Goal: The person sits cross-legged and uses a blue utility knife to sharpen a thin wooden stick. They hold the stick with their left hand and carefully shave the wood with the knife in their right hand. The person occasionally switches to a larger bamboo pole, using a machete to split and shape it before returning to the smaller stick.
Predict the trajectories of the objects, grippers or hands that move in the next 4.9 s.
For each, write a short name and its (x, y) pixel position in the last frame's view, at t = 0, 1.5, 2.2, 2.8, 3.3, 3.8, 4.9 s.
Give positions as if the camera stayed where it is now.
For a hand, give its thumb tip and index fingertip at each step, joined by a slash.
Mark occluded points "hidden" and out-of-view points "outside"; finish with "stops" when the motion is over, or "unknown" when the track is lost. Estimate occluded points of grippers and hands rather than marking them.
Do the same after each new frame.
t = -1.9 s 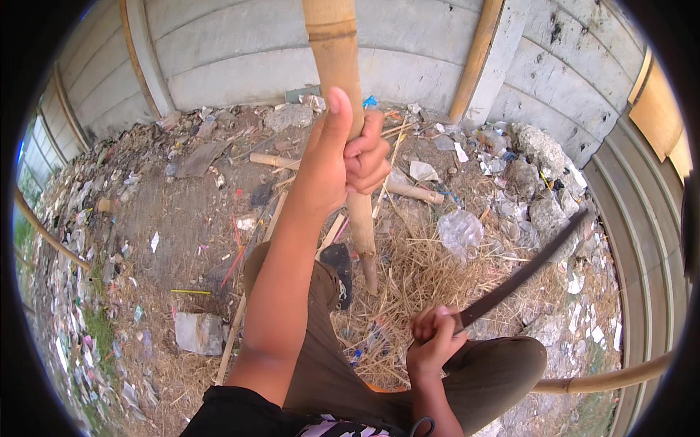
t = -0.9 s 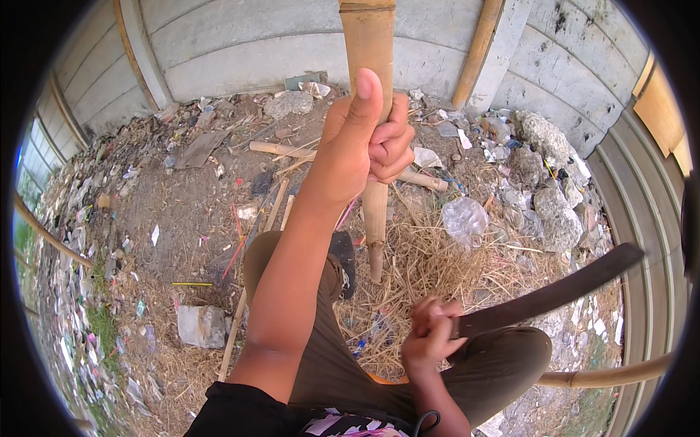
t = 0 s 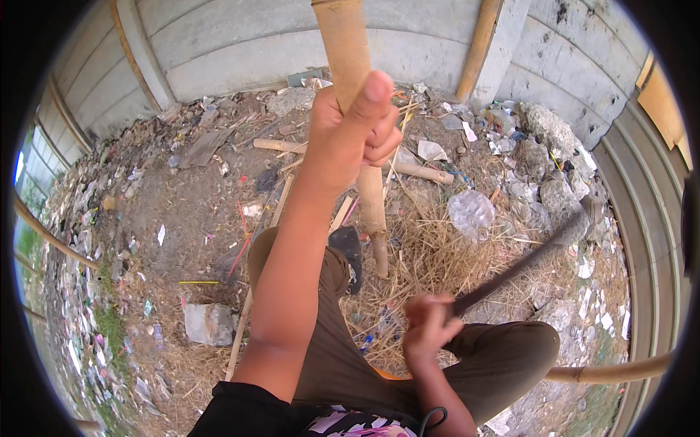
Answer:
split bamboo stick: (370, 184) (367, 176) (375, 177) (360, 178) (364, 179) (358, 182) (336, 174)
machete with wooden handle: (503, 279) (382, 245) (386, 271) (372, 271) (381, 280) (401, 297) (404, 294)
left hand: (369, 68)/(363, 128) (401, 91)/(345, 122) (367, 74)/(342, 114) (332, 66)/(311, 109) (328, 59)/(324, 97) (335, 58)/(318, 98) (304, 55)/(315, 92)
right hand: (419, 293)/(421, 308) (374, 296)/(379, 313) (368, 296)/(368, 309) (357, 300)/(357, 306) (365, 298)/(364, 309) (397, 321)/(406, 318) (365, 329)/(372, 330)

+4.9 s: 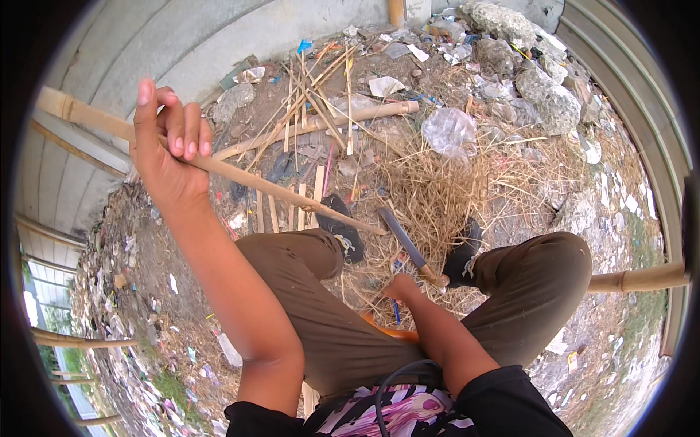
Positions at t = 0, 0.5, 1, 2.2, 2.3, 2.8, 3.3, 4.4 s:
split bamboo stick: (232, 174) (209, 175) (208, 167) (263, 297) (268, 295) (265, 296) (279, 299) (287, 304)
blue utility knife: (396, 310) (396, 310) (405, 299) (340, 255) (343, 258) (341, 265) (354, 273) (383, 257)
left hand: (136, 90)/(166, 113) (128, 103)/(149, 124) (144, 87)/(164, 112) (126, 401)/(183, 371) (126, 402)/(182, 372) (129, 406)/(179, 372) (128, 405)/(186, 368) (137, 424)/(189, 375)
right hand: (386, 290)/(395, 288) (385, 296)/(397, 297) (387, 282)/(398, 278) (352, 265)/(356, 289) (350, 275)/(353, 294) (346, 277)/(356, 291) (345, 279)/(354, 293) (366, 259)/(370, 279)

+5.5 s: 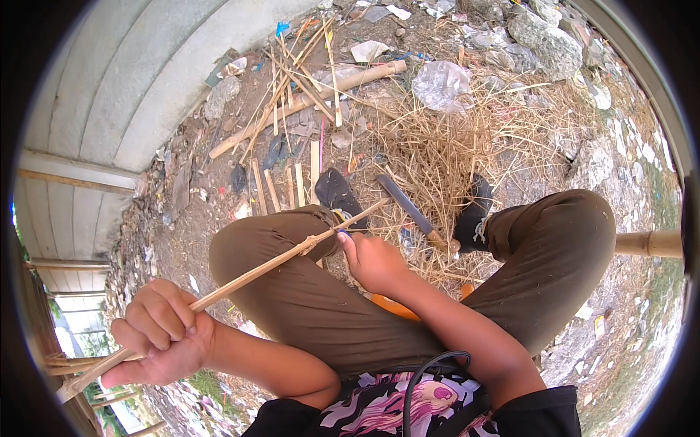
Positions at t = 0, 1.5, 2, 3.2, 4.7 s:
split bamboo stick: (247, 277) (262, 277) (278, 266) (248, 302) (277, 272)
blue utility knife: (342, 232) (374, 215) (384, 209) (340, 259) (364, 229)
left hand: (106, 384)/(149, 350) (106, 394)/(145, 362) (100, 372)/(145, 364) (169, 398)/(188, 387) (129, 382)/(165, 361)
right hand: (343, 239)/(357, 253) (373, 218)/(385, 231) (385, 211)/(394, 222) (343, 263)/(360, 279) (364, 233)/(376, 247)

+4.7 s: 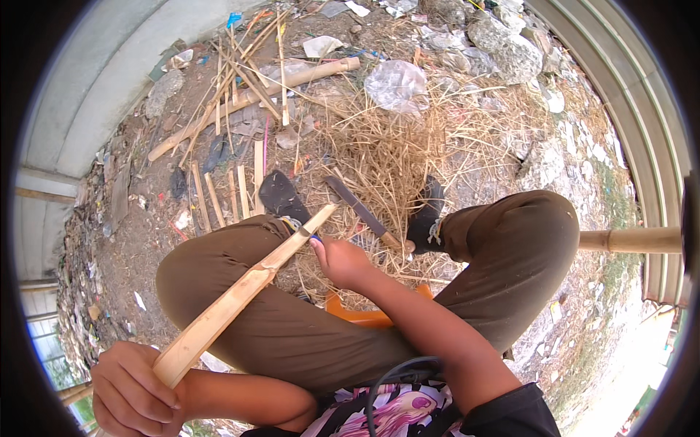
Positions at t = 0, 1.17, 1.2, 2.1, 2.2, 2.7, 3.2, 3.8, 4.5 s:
split bamboo stick: (235, 300) (199, 310) (199, 311) (209, 309) (209, 307) (238, 295) (236, 291) (187, 319) (207, 304)
blue utility knife: (315, 237) (288, 249) (290, 249) (316, 226) (316, 224) (334, 211) (343, 211) (288, 258) (308, 231)
right hand: (316, 241)/(328, 254) (292, 256)/(307, 273) (293, 254)/(307, 270) (317, 228)/(323, 245) (317, 225)/(324, 243) (336, 213)/(339, 227) (342, 212)/(345, 228) (291, 263)/(307, 277) (310, 235)/(322, 252)

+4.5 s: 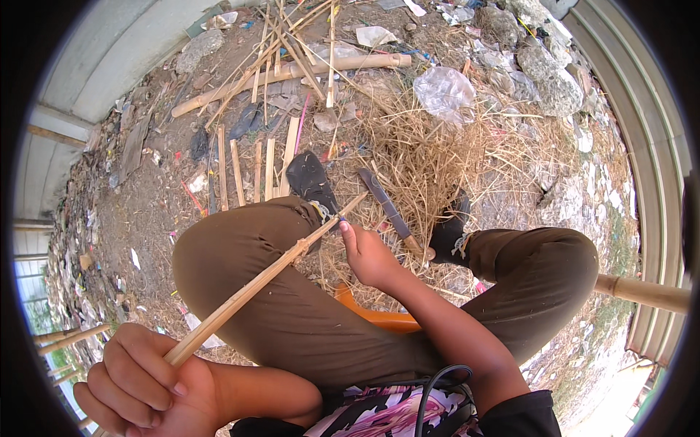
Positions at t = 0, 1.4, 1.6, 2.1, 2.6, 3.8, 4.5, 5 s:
split bamboo stick: (249, 291) (275, 295) (259, 282) (241, 302) (245, 300) (243, 294) (268, 287) (266, 282)
blue utility knife: (342, 221) (366, 221) (371, 205) (318, 253) (321, 249) (335, 233) (350, 220) (353, 215)
right hand: (345, 225)/(351, 244) (369, 218)/(369, 237) (373, 201)/(369, 221) (327, 259)/(340, 281) (327, 257)/(342, 271) (337, 240)/(347, 255) (353, 225)/(359, 242) (355, 222)/(361, 235)

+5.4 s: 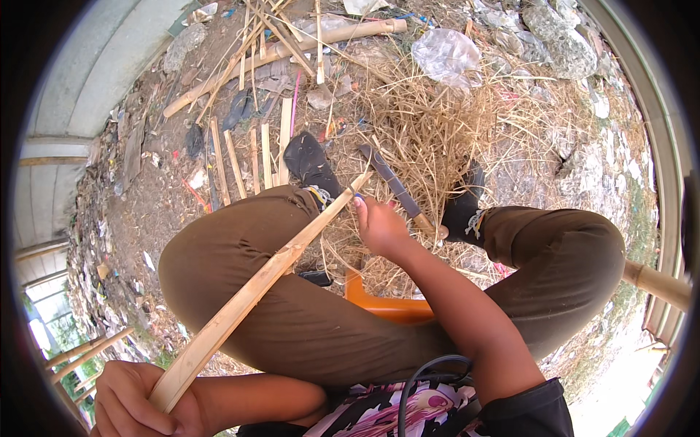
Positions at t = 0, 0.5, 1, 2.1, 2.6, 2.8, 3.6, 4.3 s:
split bamboo stick: (249, 295) (255, 292) (260, 289) (221, 313) (262, 295) (261, 284) (275, 288) (227, 333)
blue utility knife: (358, 197) (373, 203) (380, 210) (373, 197) (368, 193) (369, 192) (376, 184) (343, 246)
right hand: (359, 202)/(368, 213) (370, 206)/(380, 216) (378, 214)/(390, 217) (370, 201)/(379, 204) (374, 205)/(376, 208) (374, 203)/(377, 207) (381, 200)/(384, 199) (339, 251)/(348, 256)

